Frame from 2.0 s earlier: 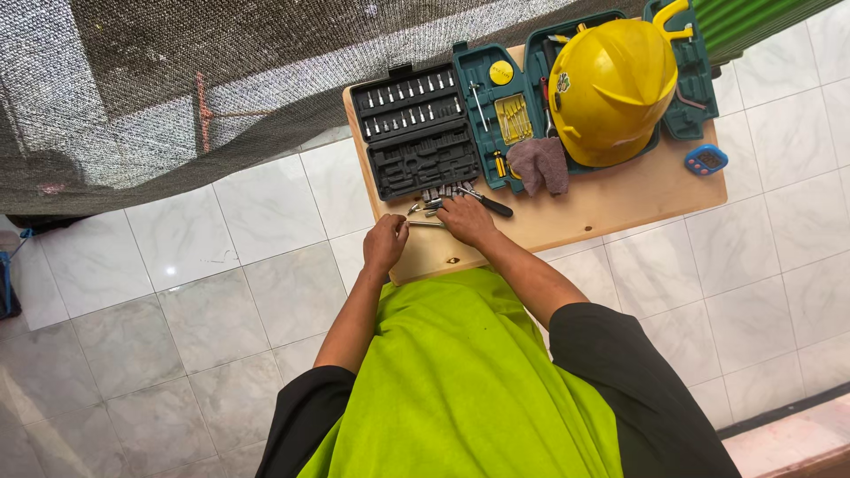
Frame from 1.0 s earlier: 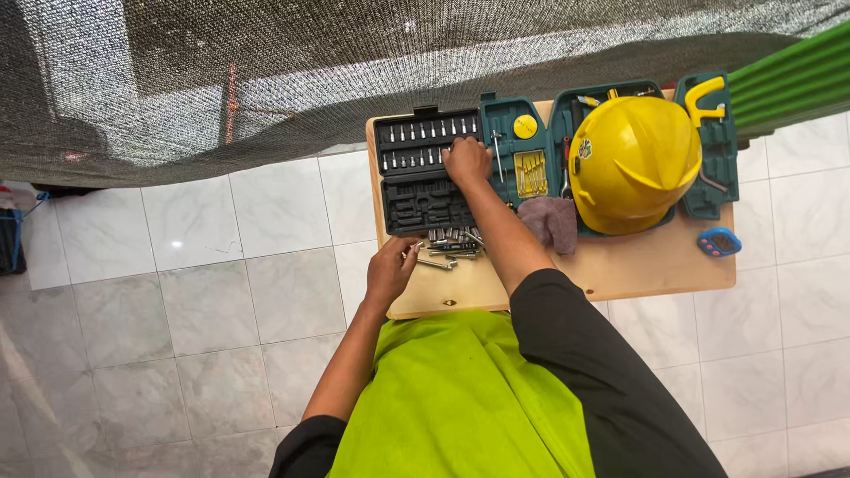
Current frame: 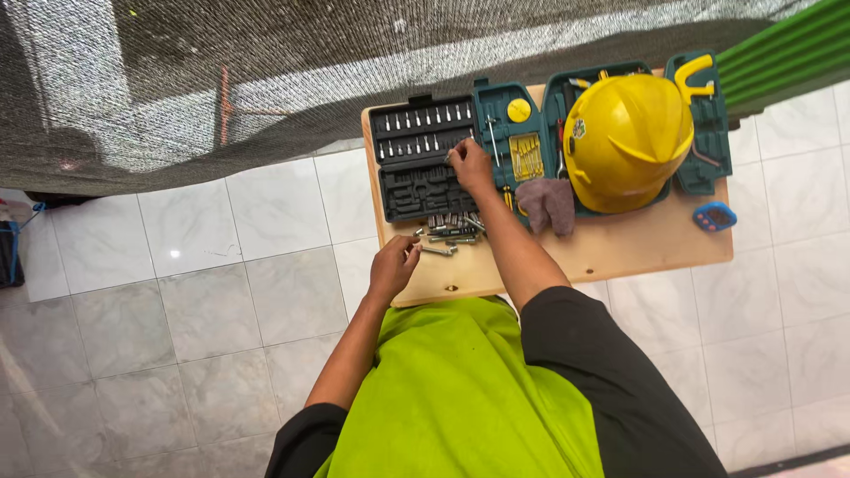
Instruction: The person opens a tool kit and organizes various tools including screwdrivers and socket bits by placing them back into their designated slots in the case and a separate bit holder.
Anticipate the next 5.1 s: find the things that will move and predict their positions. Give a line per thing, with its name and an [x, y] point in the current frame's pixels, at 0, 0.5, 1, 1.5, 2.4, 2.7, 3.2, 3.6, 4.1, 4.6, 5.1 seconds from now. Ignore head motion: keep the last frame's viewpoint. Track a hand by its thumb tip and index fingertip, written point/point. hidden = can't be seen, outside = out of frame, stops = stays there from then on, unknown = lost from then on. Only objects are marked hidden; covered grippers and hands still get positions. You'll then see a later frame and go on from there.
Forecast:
silver socket bit: [436, 142] [436, 142] [436, 142] [436, 142] [441, 144] [441, 143] [439, 217] hidden hidden hidden hidden
right hand: [450, 150]/[457, 152] [457, 254]/[457, 250] [457, 251]/[461, 246] [447, 159]/[455, 158] [444, 138]/[450, 138] [445, 135]/[453, 135] [438, 217]/[441, 210] [443, 246]/[443, 245] [438, 224]/[445, 221] [438, 143]/[448, 142] [439, 145]/[448, 145]

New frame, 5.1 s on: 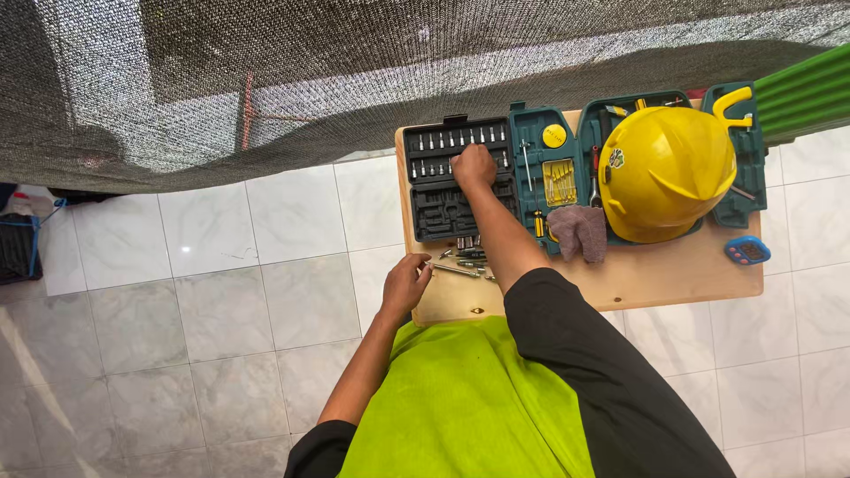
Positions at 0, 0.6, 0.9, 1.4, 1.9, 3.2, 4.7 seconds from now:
silver socket bit: [457, 162] [459, 210] hidden hidden hidden hidden hidden
right hand: [458, 159]/[468, 159] [457, 214]/[460, 210] [448, 259]/[450, 256] [445, 250]/[445, 248] [452, 162]/[461, 160] [456, 154]/[462, 155] [450, 180]/[455, 169]

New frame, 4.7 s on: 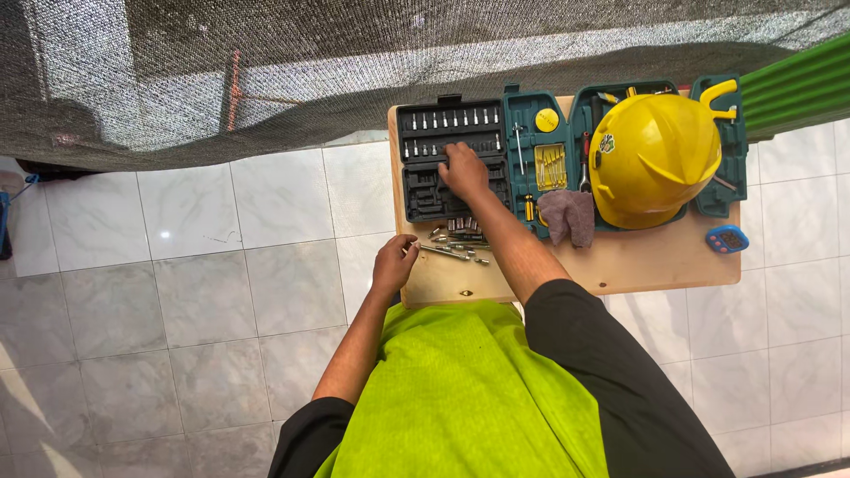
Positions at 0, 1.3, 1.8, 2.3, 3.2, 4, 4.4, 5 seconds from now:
silver socket bit: [434, 150] [442, 210] hidden hidden hidden hidden hidden hidden
right hand: [441, 163]/[447, 153] [442, 218]/[442, 209] [439, 227]/[443, 228] [438, 235]/[446, 233] [430, 157]/[433, 148] [444, 232]/[448, 229] [440, 230]/[448, 225] [419, 148]/[429, 146]

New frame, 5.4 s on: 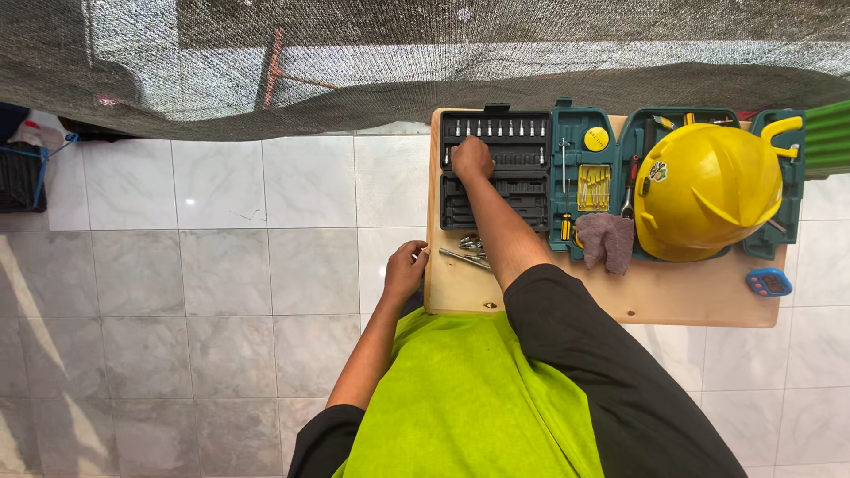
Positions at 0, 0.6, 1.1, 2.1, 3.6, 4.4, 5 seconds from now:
silver socket bit: [456, 155] [470, 184] hidden hidden hidden hidden hidden
left hand: [427, 250]/[425, 244] [439, 250]/[436, 244] [455, 256]/[453, 251] [428, 259]/[425, 253] [462, 253]/[461, 247] [454, 247]/[450, 241] [452, 246]/[450, 241]
right hand: [453, 147]/[463, 149] [465, 191]/[470, 190] [487, 240]/[488, 233] [438, 152]/[448, 149] [500, 236]/[500, 230] [517, 152]/[518, 154] [513, 153]/[511, 155]

